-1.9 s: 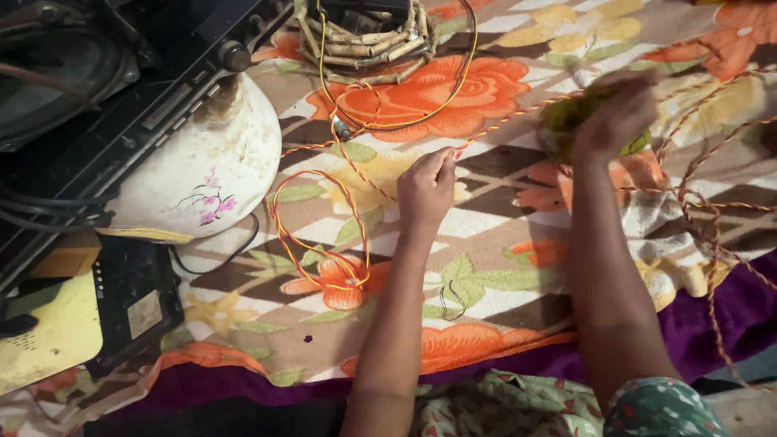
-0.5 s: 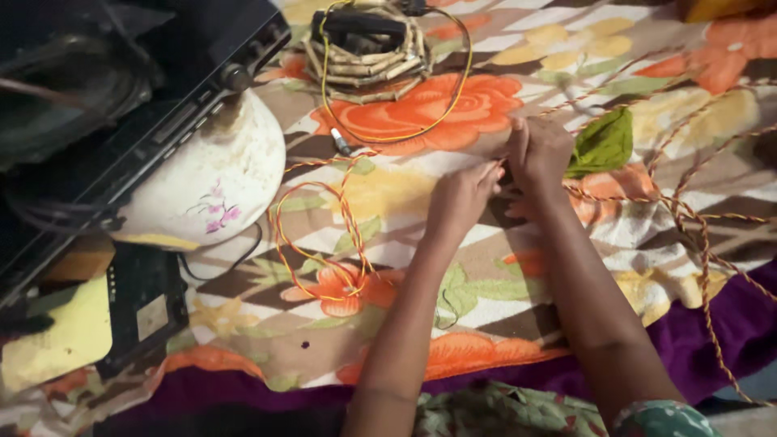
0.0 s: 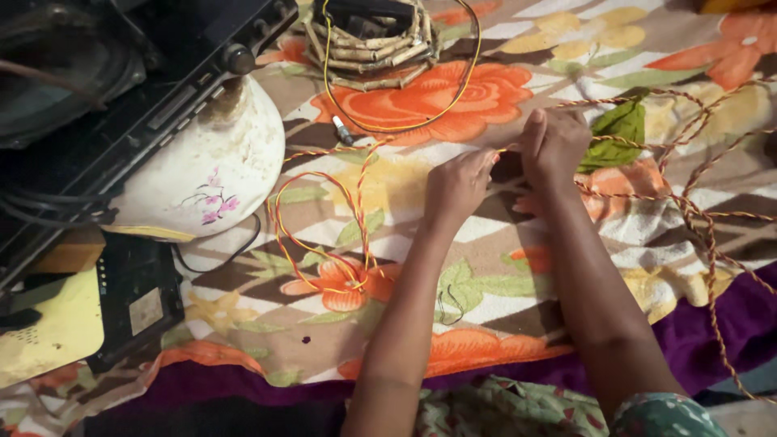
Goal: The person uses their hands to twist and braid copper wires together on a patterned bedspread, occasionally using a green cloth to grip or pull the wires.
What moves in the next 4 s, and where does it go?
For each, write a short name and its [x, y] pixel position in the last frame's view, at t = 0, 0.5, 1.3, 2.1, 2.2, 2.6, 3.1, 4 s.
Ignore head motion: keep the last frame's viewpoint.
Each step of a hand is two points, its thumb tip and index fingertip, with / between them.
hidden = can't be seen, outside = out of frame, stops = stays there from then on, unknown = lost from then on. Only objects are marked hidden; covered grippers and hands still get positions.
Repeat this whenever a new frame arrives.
green cloth: [614, 135] [619, 132] [580, 139] [635, 127] [640, 122] [612, 138] [580, 141] [564, 127]
twisted red and yellow wire: [505, 149] [475, 132] [502, 120] [465, 122] [465, 121] [471, 122] [511, 146] [506, 147]
left hand: [490, 164]/[492, 159] [463, 150]/[466, 140] [473, 164]/[471, 165] [434, 149]/[437, 138] [432, 148]/[434, 137] [403, 151]/[385, 108] [483, 128]/[477, 117] [479, 157]/[483, 152]
right hand: [531, 111]/[528, 137] [547, 105]/[536, 129] [469, 152]/[468, 154] [755, 102]/[716, 94] [771, 97]/[748, 88] [721, 77]/[723, 65] [584, 134]/[597, 102] [596, 104]/[584, 124]

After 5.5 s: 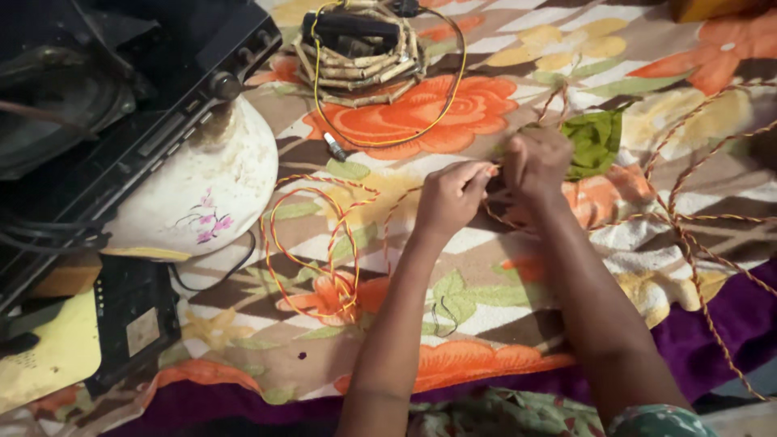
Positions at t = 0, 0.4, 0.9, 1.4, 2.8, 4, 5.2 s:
green cloth: [589, 142] [550, 140] [524, 161] [600, 153] [576, 150] [554, 122] [589, 194]
twisted red and yellow wire: [495, 170] [476, 147] [434, 198] [464, 139] [411, 184] [419, 182] [425, 205]
left hand: [483, 172]/[485, 167] [403, 166]/[405, 158] [517, 161]/[518, 158] [441, 142]/[440, 151] [497, 160]/[490, 161] [516, 158]/[495, 120] [518, 210]/[512, 208]
right hand: [514, 138]/[520, 157] [583, 96]/[571, 121] [551, 119]/[539, 141] [711, 93]/[664, 104] [535, 136]/[533, 142] [525, 113]/[523, 129] [553, 168]/[547, 175]

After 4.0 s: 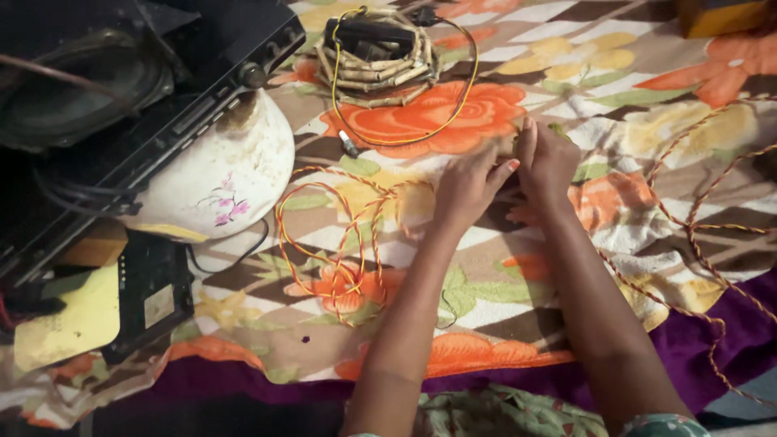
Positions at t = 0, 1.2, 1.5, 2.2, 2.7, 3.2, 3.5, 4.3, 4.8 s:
green cloth: [554, 131] [587, 200] [590, 220] [544, 221] [577, 186] [578, 195] [585, 189] [565, 233] [489, 263]
twisted red and yellow wire: [425, 185] [430, 206] [520, 203] [523, 210] [540, 182] [531, 211] [516, 185] [437, 216] [489, 137]
left hand: [517, 163]/[498, 127] [518, 211]/[512, 209] [464, 219]/[466, 208] [507, 224]/[508, 211] [515, 196]/[514, 191] [501, 222]/[504, 217] [487, 210]/[490, 205] [527, 172]/[533, 172] [463, 150]/[463, 143]
right hand: [526, 122]/[524, 138] [553, 175]/[547, 181] [614, 184]/[611, 197] [549, 189]/[556, 194] [634, 135]/[607, 140] [576, 175]/[580, 189] [655, 153]/[638, 163] [598, 296]/[589, 256] [524, 299]/[540, 266]

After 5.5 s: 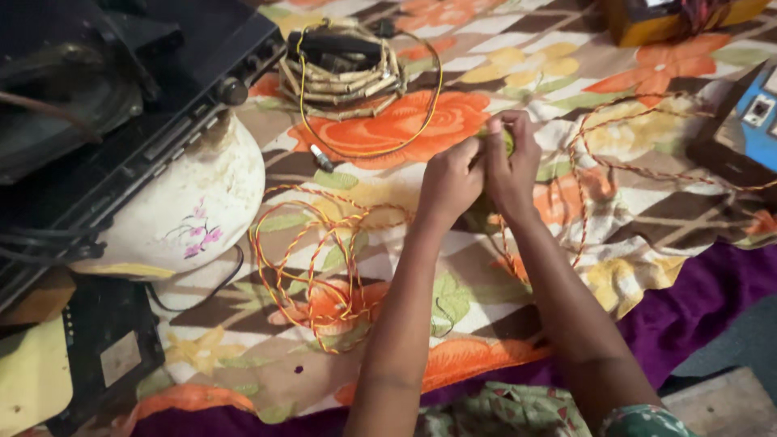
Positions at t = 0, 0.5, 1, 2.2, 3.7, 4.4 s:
green cloth: [495, 141] [544, 183] [494, 143] [525, 180] [479, 155] [489, 159]
twisted red and yellow wire: [401, 214] [492, 145] [399, 206] [388, 212] [367, 216] [373, 211]
left hand: [486, 152]/[479, 152] [464, 142]/[462, 143] [491, 154]/[484, 152] [479, 158]/[511, 128] [435, 203]/[434, 192] [436, 205]/[436, 203]
right hand: [497, 129]/[497, 133] [609, 154]/[599, 167] [524, 142]/[519, 140] [462, 169]/[466, 161] [478, 165]/[465, 167] [454, 182]/[455, 184]

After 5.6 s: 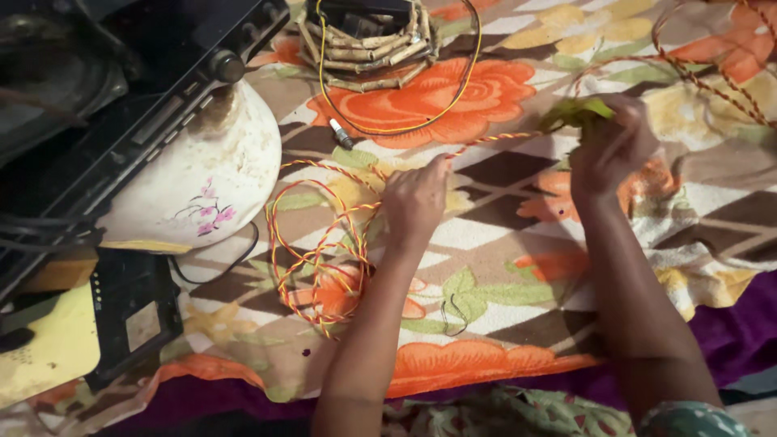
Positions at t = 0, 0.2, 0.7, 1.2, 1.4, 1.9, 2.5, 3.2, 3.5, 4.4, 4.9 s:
green cloth: [575, 117] [547, 142] [577, 117] [544, 116] [591, 117] [512, 142] [604, 117] [538, 121] [610, 109] [524, 127] [542, 109]
twisted red and yellow wire: [474, 143] [391, 194] [419, 203] [367, 184] [385, 193] [381, 191] [450, 150] [442, 156] [432, 143] [385, 197] [484, 171]
left hand: [446, 168]/[446, 159] [464, 186]/[465, 185] [389, 157]/[386, 142] [448, 168]/[436, 130] [467, 188]/[471, 162] [461, 192]/[453, 196] [427, 169]/[420, 170] [423, 176]/[419, 177] [411, 161]/[390, 128] [485, 196]/[454, 139] [468, 190]/[459, 193]
right hand: [613, 113]/[581, 110] [475, 176]/[481, 163] [607, 86]/[583, 108] [556, 100]/[569, 126] [649, 74]/[624, 94] [465, 161]/[477, 166] [645, 83]/[616, 102] [553, 115]/[548, 123] [559, 103]/[568, 120] [471, 144]/[484, 149] [530, 123]/[531, 135]

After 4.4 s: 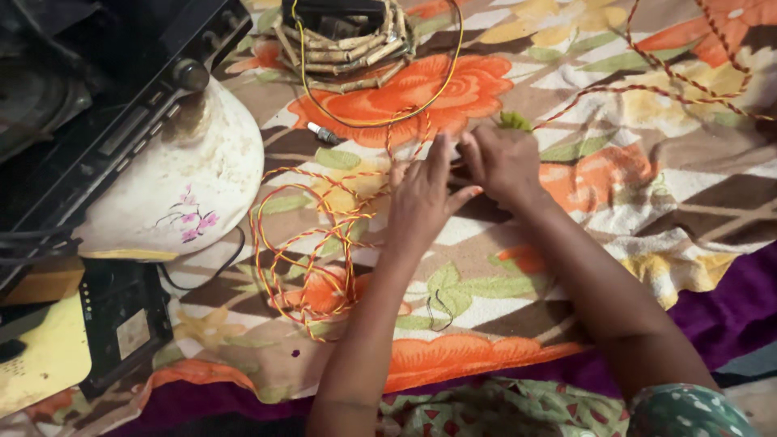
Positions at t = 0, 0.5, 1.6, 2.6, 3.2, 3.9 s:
green cloth: [514, 124] [532, 106] [504, 139] [516, 123] [510, 139] [538, 131]
twisted red and yellow wire: [376, 197] [475, 169] [447, 158] [445, 160] [394, 193] [472, 167]
left hand: [476, 194]/[444, 137] [458, 189]/[450, 192] [418, 174]/[418, 167] [417, 183]/[414, 171] [471, 188]/[466, 190] [449, 186]/[451, 174]
right hand: [461, 142]/[475, 147] [520, 120]/[522, 132] [524, 114]/[523, 133] [547, 96]/[539, 120] [509, 143]/[494, 147] [575, 100]/[551, 119]

